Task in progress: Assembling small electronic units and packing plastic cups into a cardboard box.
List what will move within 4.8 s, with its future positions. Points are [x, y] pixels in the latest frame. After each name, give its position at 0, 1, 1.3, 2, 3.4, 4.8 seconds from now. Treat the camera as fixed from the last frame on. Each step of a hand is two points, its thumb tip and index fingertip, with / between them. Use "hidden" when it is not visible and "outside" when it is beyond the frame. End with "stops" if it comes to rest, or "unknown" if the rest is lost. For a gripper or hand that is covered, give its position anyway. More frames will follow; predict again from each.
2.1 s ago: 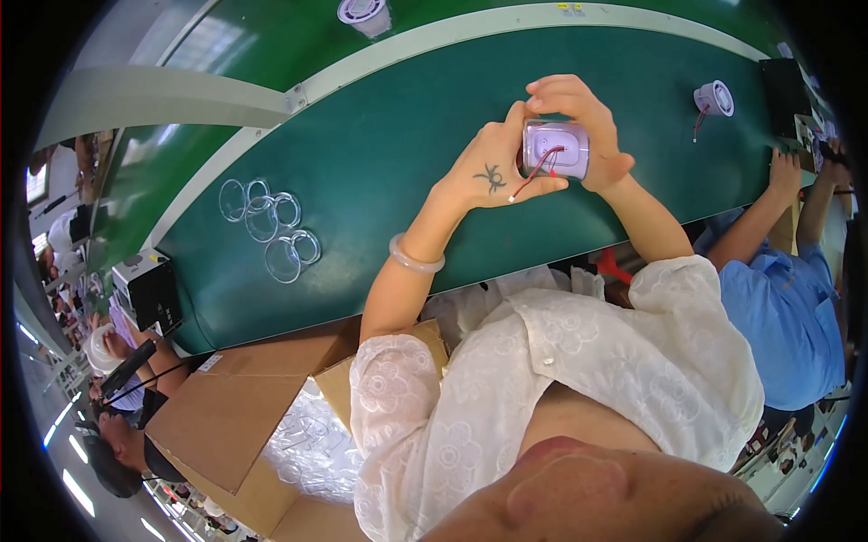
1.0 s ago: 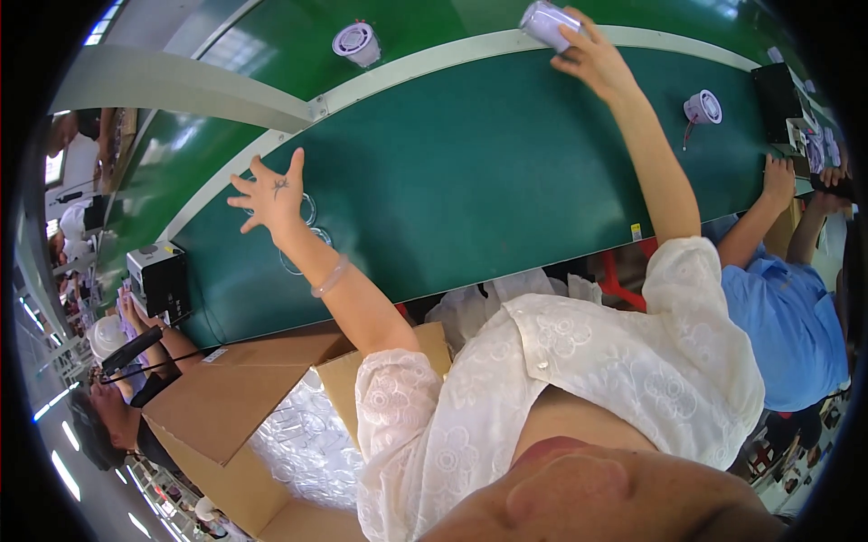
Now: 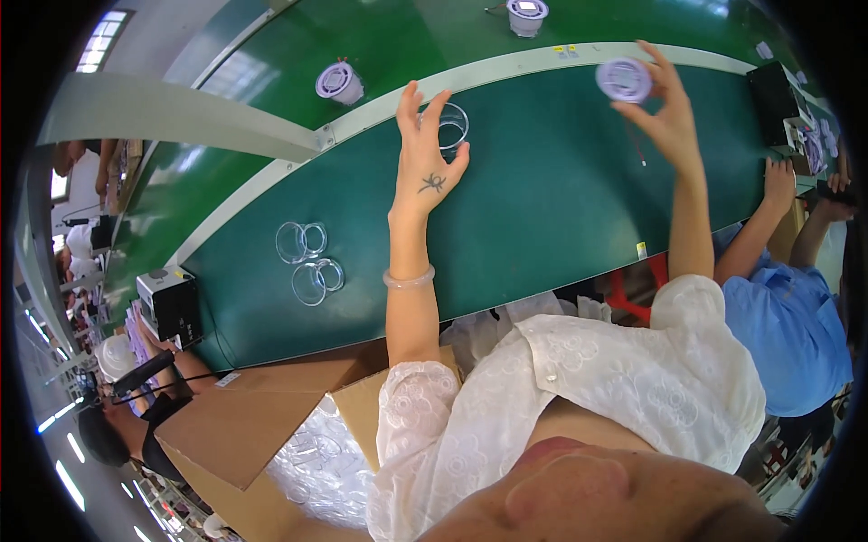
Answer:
lavender fan unit with red wire: [624, 81] [552, 136] [548, 123] [580, 101] [542, 139] [551, 167]
clear plastic cup: [445, 127] [458, 126] [459, 128] [459, 135] [506, 141] [546, 168]
left hand: [467, 144]/[459, 95] [480, 145]/[433, 103] unknown
right hand: [627, 107]/[645, 50] [588, 146]/[544, 93] [563, 155]/[560, 89] [587, 105]/[554, 125] [534, 138]/[543, 120] [583, 120]/[532, 138]

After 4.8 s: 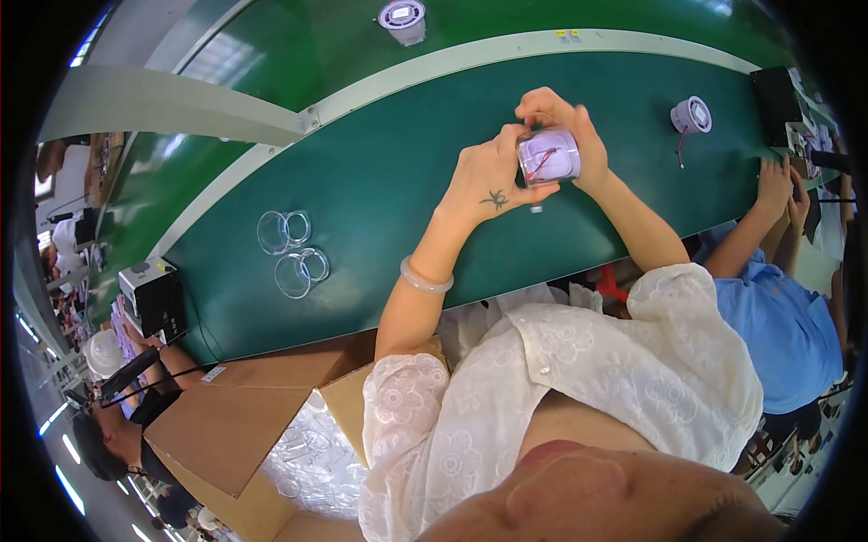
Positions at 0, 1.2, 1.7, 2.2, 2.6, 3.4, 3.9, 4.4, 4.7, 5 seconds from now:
lavender fan unit with red wire: [548, 156] [559, 85] outside outside stops
lavender fan unit with red wire: [690, 117] [690, 117] [690, 117] [692, 115] [596, 67] [565, 96] [564, 75] [560, 98] [536, 124] [539, 133]
clear plastic cup: [542, 157] [561, 84] outside outside stops
clear plastic cup: [283, 230] hidden [287, 221] [442, 121] [457, 123] [447, 112] [437, 111] [458, 107] [475, 110] [473, 106]
left hand: [554, 187]/[522, 136] [299, 164]/[273, 183] [310, 211]/[273, 190] [453, 147]/[446, 88] [475, 146]/[444, 95] [439, 122]/[421, 94] [399, 110]/[420, 97] [470, 127]/[454, 104] [485, 137]/[482, 99] [479, 132]/[491, 100]
right hand: [580, 107]/[526, 124] [576, 80]/[531, 108] [551, 3]/outside [684, 129]/[690, 87] [582, 98]/[608, 27] [597, 79]/[541, 67] [583, 74]/[536, 94] [585, 96]/[552, 76] [540, 139]/[531, 105] [537, 148]/[525, 115]

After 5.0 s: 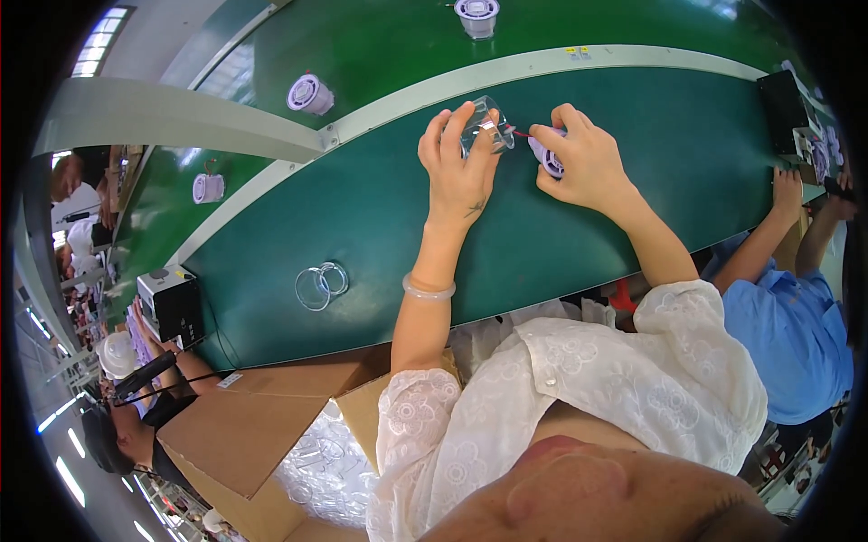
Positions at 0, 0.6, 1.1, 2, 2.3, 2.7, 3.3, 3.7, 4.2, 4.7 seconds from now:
lavender fan unit with red wire: [549, 152] [536, 142] [543, 153] [553, 196] [520, 167] [555, 104] [560, 2] outside stops
clear plastic cup: [486, 127] [498, 139] [526, 161] [548, 196] [515, 169] [552, 103] [557, 3] outside stops
clear plastic cup: [321, 285] [321, 285] [321, 285] [321, 285] [321, 285] [321, 285] [361, 238] [400, 198] [526, 145] [531, 152]
left hand: [492, 151]/[503, 120] [509, 153]/[503, 149] [506, 152]/[476, 120] [567, 230]/[538, 159] [547, 200]/[509, 146] [432, 123]/[411, 117] [350, 259]/[315, 254] [424, 202]/[393, 166] [530, 172]/[486, 106] [503, 181]/[497, 118]
right hand: [549, 166]/[537, 133] [551, 159]/[535, 124] [571, 166]/[539, 119] [605, 178]/[525, 150] [559, 194]/[532, 142] [583, 93]/[535, 99] [547, 10]/outside [553, 68]/[556, 25] [515, 180]/[517, 120] [518, 193]/[512, 152]

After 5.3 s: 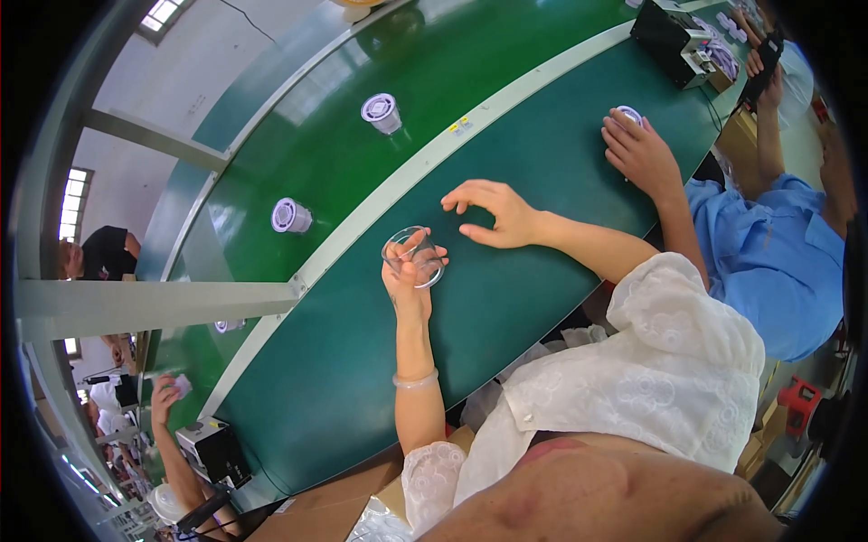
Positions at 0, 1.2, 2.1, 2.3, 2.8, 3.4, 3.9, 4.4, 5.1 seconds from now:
lavender fan unit with red wire: [628, 118] [562, 117] [471, 222] [458, 207] [455, 175] [470, 174] [464, 206] [443, 233] [453, 246]
clear plastic cup: [414, 257] [412, 257] [414, 255] [413, 253] [414, 256] [411, 250] [417, 243] [412, 249] [445, 254]
left hand: [409, 262]/[407, 250] [397, 250]/[413, 241] [402, 253]/[418, 240] [402, 252]/[418, 240] [403, 252]/[419, 241] [417, 251]/[419, 236] [449, 245]/[424, 224] [433, 242]/[432, 245] [489, 264]/[436, 224]
right hand: [467, 227]/[448, 203] [566, 141]/[558, 97] [489, 204]/[441, 167] [493, 191]/[441, 164] [483, 166]/[452, 167] [493, 146]/[452, 173] [457, 211]/[456, 206] [451, 230]/[438, 211] [478, 215]/[450, 217]

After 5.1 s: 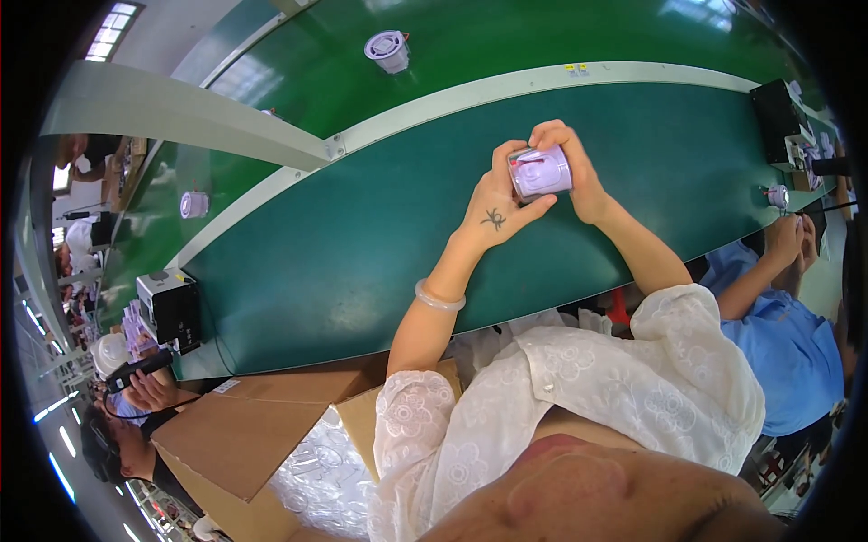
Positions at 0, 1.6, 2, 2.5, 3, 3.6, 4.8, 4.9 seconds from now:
lavender fan unit with red wire: [541, 172] [547, 94] [519, 11] [367, 98] stops
clear plastic cup: [536, 173] [545, 92] [519, 13] [373, 99] stops
bunch of clear plastic cups: hidden hidden hidden hidden hidden [308, 435] [336, 503] [355, 499]
bunch of clear plastic cups: hidden hidden hidden [335, 468] [333, 457] [317, 503] [324, 495] [336, 502]
left hand: [554, 209]/[516, 146] [507, 157]/[494, 140] [470, 429]/[462, 435] [325, 474]/[316, 473] [334, 454]/[310, 449] [317, 498]/[294, 491] [331, 508]/[310, 487] [335, 508]/[320, 494]
right hand: [580, 155]/[544, 143] [564, 83]/[528, 114] [511, 25]/outside [392, 396]/[373, 416] [296, 437]/[288, 432] [322, 429]/[317, 433] [347, 466]/[332, 479] [376, 454]/[358, 468]

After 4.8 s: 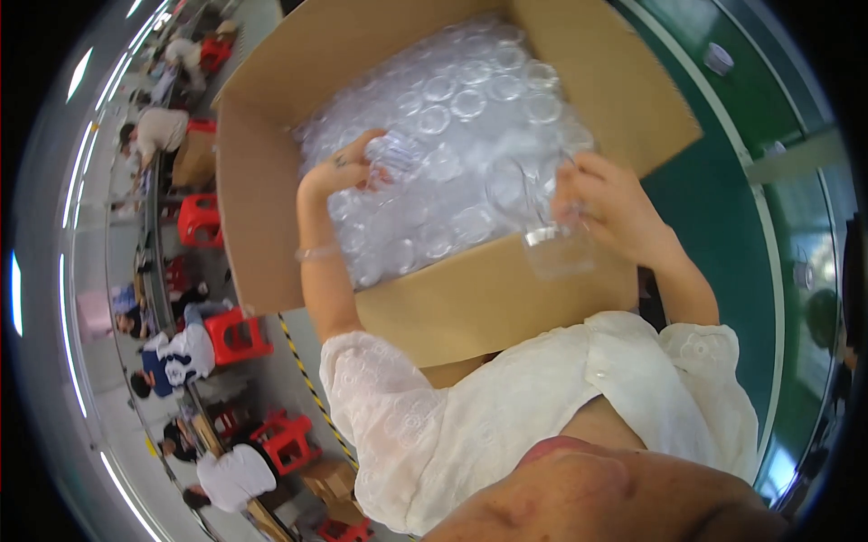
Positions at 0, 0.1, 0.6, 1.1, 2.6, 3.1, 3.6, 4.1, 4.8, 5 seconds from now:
bunch of clear plastic cups: [542, 210] [605, 251] [732, 181] stops
bunch of clear plastic cups: [389, 160] [380, 177] [382, 208] [675, 217] [698, 167] stops
bunch of clear plastic cups: hidden hidden hidden hidden [373, 156] [482, 166] [733, 218] [725, 217] stops
thin translucent plastic sheet: hidden hidden hidden hidden [491, 187] [491, 187] [491, 187] [491, 187] [445, 174] [409, 181]
left hand: [374, 173]/[386, 139] [373, 179]/[381, 153] [373, 221]/[369, 200] [672, 223]/[679, 216] [457, 212]/[457, 191] [458, 176]/[468, 148] [475, 170]/[464, 139] [486, 189]/[488, 171] [440, 163]/[427, 149] [378, 136]/[370, 127]
right hand: [574, 214]/[567, 200] [635, 260]/[635, 247] [735, 192]/[736, 170] [732, 192]/[751, 171] [385, 158]/[355, 135] [485, 205]/[480, 186] [725, 230]/[727, 214] [496, 126]/[474, 111] [485, 144]/[488, 135] [482, 171]/[478, 166]

